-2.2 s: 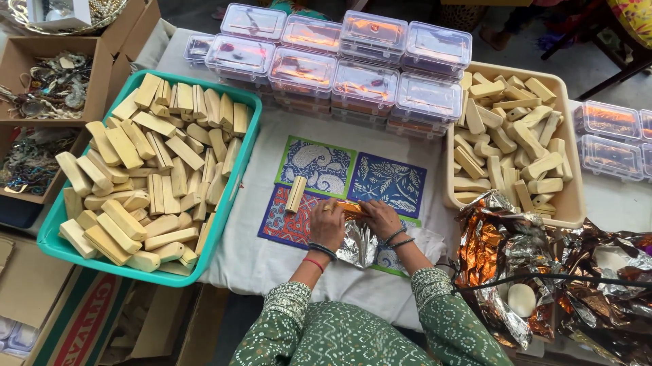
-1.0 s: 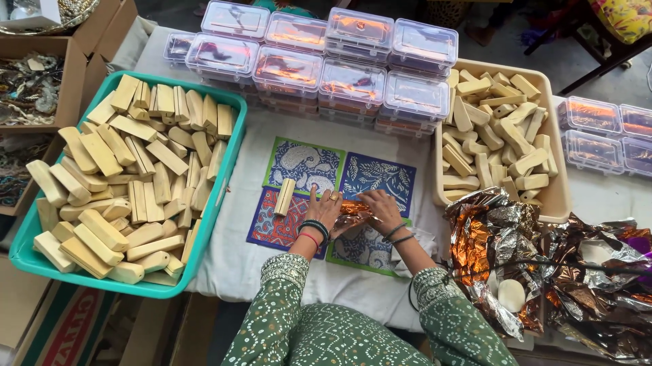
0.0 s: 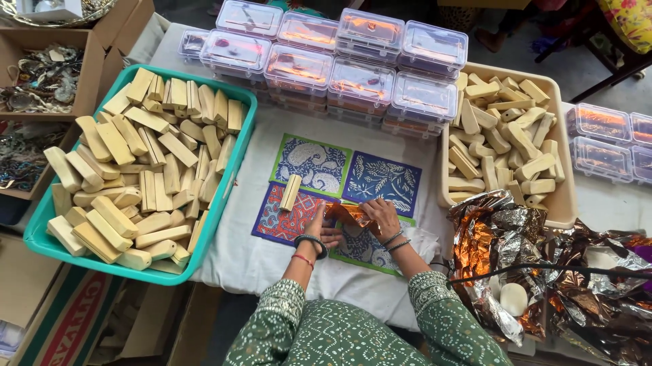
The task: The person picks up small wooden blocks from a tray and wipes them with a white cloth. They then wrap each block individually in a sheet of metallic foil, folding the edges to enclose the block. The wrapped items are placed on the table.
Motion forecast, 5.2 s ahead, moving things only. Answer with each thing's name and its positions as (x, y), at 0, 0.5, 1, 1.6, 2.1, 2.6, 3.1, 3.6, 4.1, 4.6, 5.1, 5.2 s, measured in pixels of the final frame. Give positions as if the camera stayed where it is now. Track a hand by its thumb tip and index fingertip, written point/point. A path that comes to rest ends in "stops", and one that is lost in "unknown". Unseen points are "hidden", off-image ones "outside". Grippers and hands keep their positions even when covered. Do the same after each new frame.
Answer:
orange metallic foil wrap: (348, 216) (342, 218) (345, 217) (344, 221) (345, 225) (345, 222) (343, 229) stops
left hand: (323, 203)/(331, 225) (320, 233)/(318, 229) (336, 231)/(339, 225) (327, 225)/(319, 206) (343, 267)/(345, 266) (364, 250)/(364, 240) (357, 269)/(373, 264) stops
right hand: (362, 219)/(359, 204) (361, 218)/(360, 206) (362, 220)/(360, 207) (363, 220)/(361, 207) (363, 221)/(361, 208) (364, 221)/(361, 209) (362, 221)/(360, 211) (362, 230)/(359, 215) (360, 225)/(359, 211) (360, 223)/(359, 207) (356, 231)/(356, 214) (356, 232)/(355, 214)

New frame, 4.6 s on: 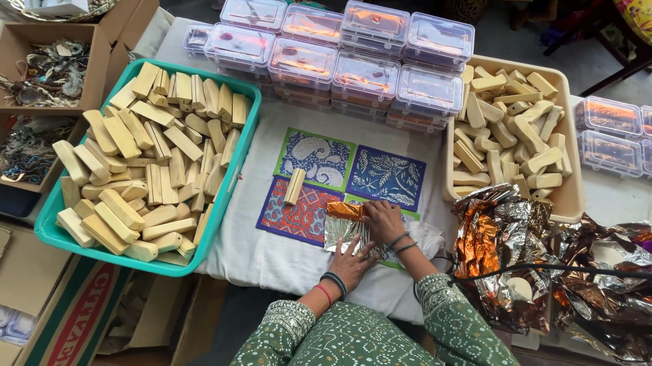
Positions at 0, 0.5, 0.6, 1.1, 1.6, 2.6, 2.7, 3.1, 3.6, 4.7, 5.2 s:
orange metallic foil wrap: (345, 222) (345, 225) (345, 225) (344, 224) (342, 199) (340, 203) (340, 203) (341, 204) (338, 206) (346, 211) (349, 215)
left hand: (363, 265)/(378, 255) (364, 266)/(378, 255) (364, 266)/(378, 254) (362, 266)/(377, 253) (367, 248)/(370, 230) (364, 252)/(370, 229) (363, 252)/(370, 229) (364, 251)/(369, 229) (363, 252)/(368, 231) (336, 206)/(336, 201) (341, 215)/(345, 204)
right hand: (363, 217)/(363, 201) (360, 225)/(360, 208) (360, 226)/(358, 208) (362, 224)/(360, 210) (359, 201)/(359, 190) (359, 208)/(357, 194) (358, 209)/(357, 192) (359, 212)/(358, 196) (358, 213)/(355, 200) (361, 218)/(353, 203) (359, 221)/(353, 207)

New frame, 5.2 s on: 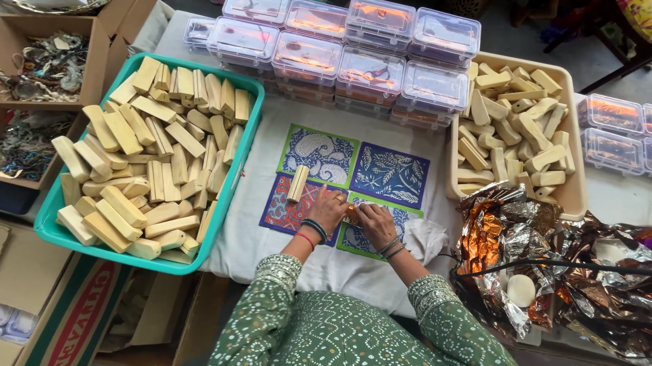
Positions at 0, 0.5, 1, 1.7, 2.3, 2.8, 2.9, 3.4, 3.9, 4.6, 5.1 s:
orange metallic foil wrap: (350, 212) (343, 212) (341, 220) (340, 242) (330, 224) (293, 218) (284, 211) (273, 197) (274, 190) (266, 190) (273, 189)
small grooved wooden block: (297, 183) (297, 183) (297, 183) (297, 183) (297, 183) (297, 183) (297, 183) (297, 183) (297, 183) (286, 177) (320, 189)
left hand: (342, 213)/(347, 201) (338, 224)/(343, 217) (329, 231)/(326, 224) (328, 207)/(320, 204) (330, 224)/(333, 227) (289, 213)/(290, 218) (280, 207)/(282, 211) (268, 189)/(266, 194) (268, 189)/(263, 190) (255, 188)/(250, 185) (299, 206)/(298, 199)
right hand: (361, 218)/(355, 204) (358, 227)/(354, 214) (352, 231)/(358, 220) (345, 248)/(346, 242) (337, 235)/(336, 232) (308, 221)/(306, 223) (309, 209)/(307, 213) (277, 210)/(279, 206) (272, 203)/(277, 203) (289, 200)/(290, 185) (322, 203)/(327, 195)

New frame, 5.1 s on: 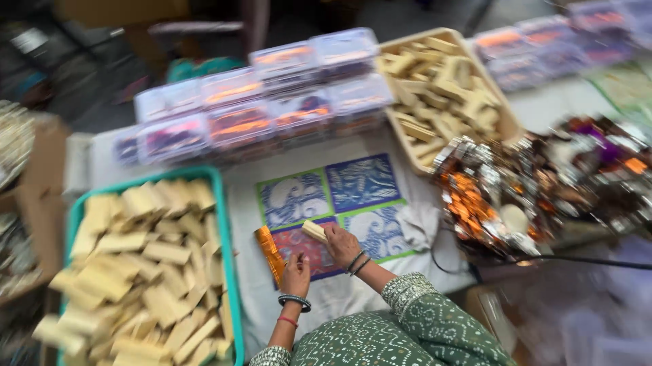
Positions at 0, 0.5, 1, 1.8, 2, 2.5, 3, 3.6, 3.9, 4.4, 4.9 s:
small grooved wooden block: (317, 232) (341, 223) (340, 222) (345, 222) (344, 222) (345, 224) (340, 227) stops
copper and silver foil sheet: hidden hidden hidden (534, 200) (540, 200) (516, 277) (402, 265) (371, 221) (380, 245) (375, 245) (366, 238)
left hand: (307, 257)/(303, 252) (344, 238)/(334, 216) (346, 244)/(333, 218) (346, 246)/(334, 219) (346, 246)/(333, 220) (345, 247)/(333, 222) (341, 246)/(327, 225) (357, 254)/(345, 234) (339, 241)/(347, 230) (359, 239)/(359, 237) (332, 246)/(336, 249)
right hand: (326, 243)/(326, 234) (453, 299)/(457, 296) (479, 191)/(499, 178) (558, 185)/(551, 194) (566, 176)/(557, 181) (577, 283)/(576, 287) (400, 233)/(402, 234) (393, 195)/(390, 196) (396, 202)/(393, 196) (393, 193)/(389, 194) (388, 184)/(387, 186)

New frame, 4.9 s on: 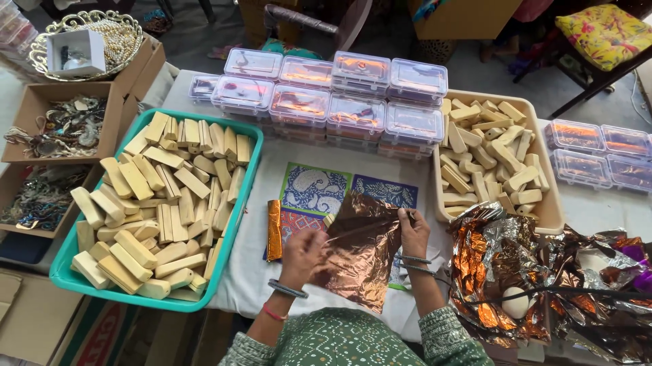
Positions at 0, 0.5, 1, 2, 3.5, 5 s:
small grooved wooden block: (328, 221) hidden hidden (352, 227) (342, 223) (347, 224)
copper and silver foil sheet: (359, 249) (324, 234) (341, 248) (338, 270) (337, 244) (340, 242)
left hand: (324, 238)/(326, 244) (304, 225)/(326, 218) (324, 254)/(321, 250) (326, 277)/(323, 278) (310, 281)/(308, 283) (347, 280)/(355, 246)
right hand: (401, 210)/(399, 212) (335, 273)/(333, 269) (338, 288)/(334, 284) (351, 234)/(361, 221) (342, 231)/(343, 216) (358, 234)/(358, 223)

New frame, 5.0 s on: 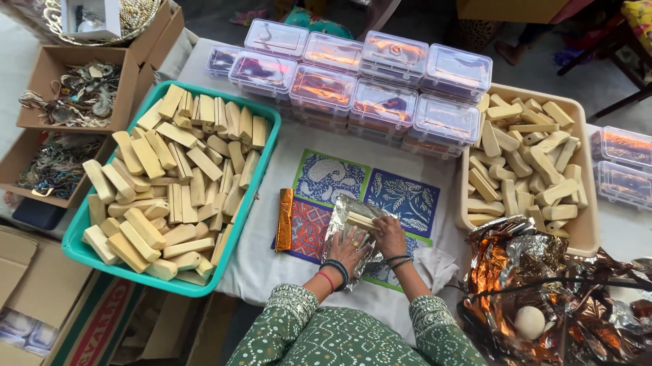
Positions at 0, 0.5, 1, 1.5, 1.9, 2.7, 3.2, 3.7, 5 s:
copper and silver foil sheet: (352, 238) (351, 236) (349, 236) (347, 238) (344, 234) (345, 253) (348, 254) (349, 257) (361, 248)
left hand: (356, 278)/(368, 245) (354, 274)/(368, 244) (356, 272)/(368, 244) (361, 264)/(373, 240) (361, 250)/(369, 239) (351, 221)/(359, 212) (342, 230)/(343, 231) (352, 232)/(351, 225) (352, 229)/(355, 225)
right hand: (372, 232)/(373, 220) (370, 216)/(374, 203) (371, 216)/(375, 205) (372, 224)/(372, 213) (368, 233)/(366, 225) (371, 244)/(362, 231) (371, 243)/(367, 237) (372, 244)/(367, 239) (380, 241)/(378, 229)

